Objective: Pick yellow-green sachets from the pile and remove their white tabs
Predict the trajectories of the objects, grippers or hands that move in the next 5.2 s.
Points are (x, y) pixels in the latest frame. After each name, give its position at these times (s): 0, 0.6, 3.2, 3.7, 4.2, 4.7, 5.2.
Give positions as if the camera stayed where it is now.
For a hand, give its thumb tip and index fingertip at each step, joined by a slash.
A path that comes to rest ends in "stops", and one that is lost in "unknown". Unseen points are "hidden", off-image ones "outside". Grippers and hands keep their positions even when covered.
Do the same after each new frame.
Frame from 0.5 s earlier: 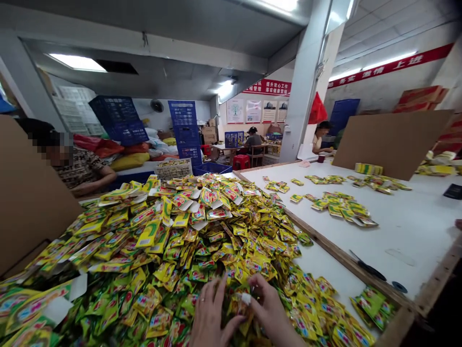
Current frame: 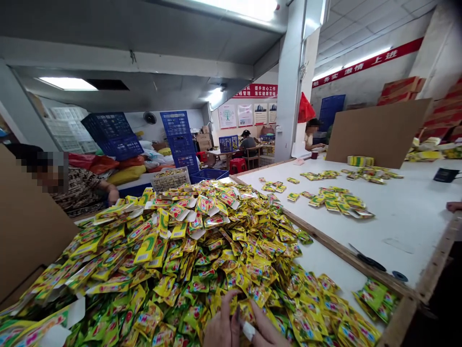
bunch of yellow-green sachets: (241, 316) (270, 305) hidden hidden hidden hidden hidden
small yellow carton: hidden (216, 220) (275, 295) hidden hidden hidden hidden
small yellow carton with green arc: hidden hidden hidden (198, 243) (217, 289) (213, 294) (221, 289)
bunch of yellow sachets: hidden hidden hidden (249, 278) (268, 275) (234, 336) (266, 317)
left hand: (236, 310)/(236, 292) (223, 222)/(219, 218) unknown
right hand: (246, 330)/(242, 306) (281, 308)/(268, 298) (290, 283)/(284, 283) (263, 287)/(248, 270) (274, 270)/(271, 271) (240, 331)/(238, 318) (276, 319)/(261, 306)

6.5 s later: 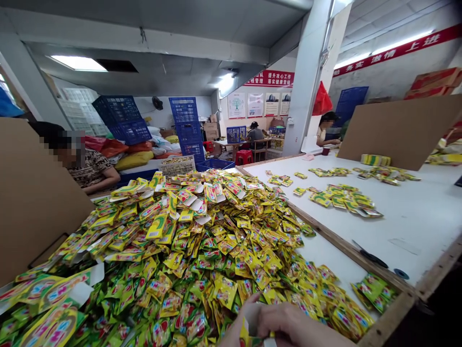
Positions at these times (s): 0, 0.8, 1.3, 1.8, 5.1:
bunch of yellow sachets: hidden (216, 267) (232, 285) hidden hidden
left hand: outside/(264, 297) (207, 264)/(214, 263) (230, 290)/(232, 277) unknown

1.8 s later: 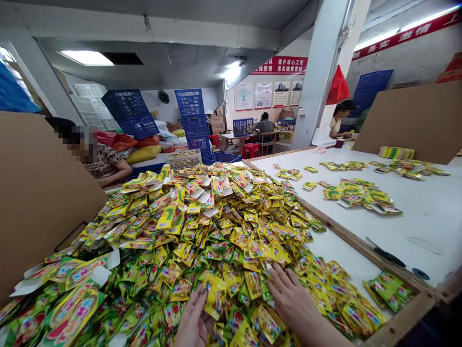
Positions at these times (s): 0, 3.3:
right hand: (269, 297)/(265, 282) (314, 249)/(302, 243)

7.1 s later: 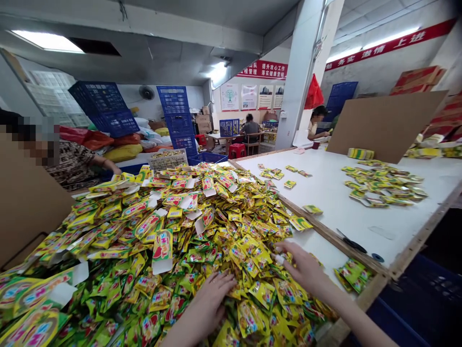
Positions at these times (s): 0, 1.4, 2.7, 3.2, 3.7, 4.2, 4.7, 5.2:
small yellow carton with white flap: (162, 249) (181, 275) (219, 330) (219, 334) (314, 210) stops
bunch of yellow-green sachets: hidden (244, 284) (231, 301) hidden hidden hidden hidden hidden
bunch of yellow-green sachets: hidden hidden hidden hidden hidden (212, 266) (213, 263) (239, 269)
left hand: (212, 313)/(238, 284) (181, 278)/(177, 275) outside/(239, 286) outside/(232, 280) (194, 260)/(198, 241) (188, 263)/(192, 255) (203, 266)/(210, 261) (155, 230)/(142, 225)
right hand: (284, 256)/(276, 245) (242, 285)/(238, 270) (244, 306)/(226, 301) (246, 344)/outside (286, 231)/(276, 218) (232, 253)/(226, 256) (212, 269)/(214, 250) (240, 273)/(236, 264)

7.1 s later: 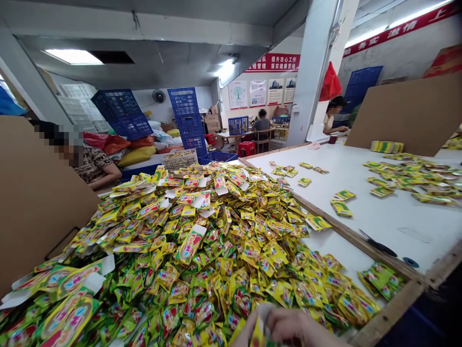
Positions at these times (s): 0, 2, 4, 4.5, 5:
small yellow carton with white flap: (191, 244) (211, 269) hidden hidden hidden
left hand: (281, 326)/(275, 298) (218, 271)/(214, 262) (139, 265)/(126, 260) unknown

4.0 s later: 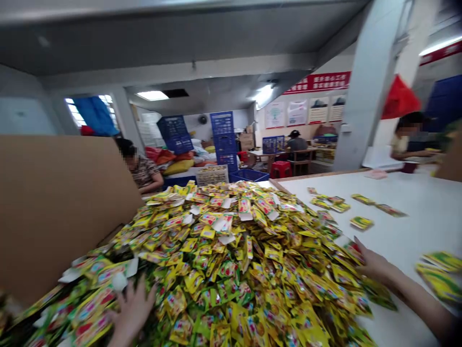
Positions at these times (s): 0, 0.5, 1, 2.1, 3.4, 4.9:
small yellow carton with barcode: hidden hidden (115, 293) outside (161, 332) hidden

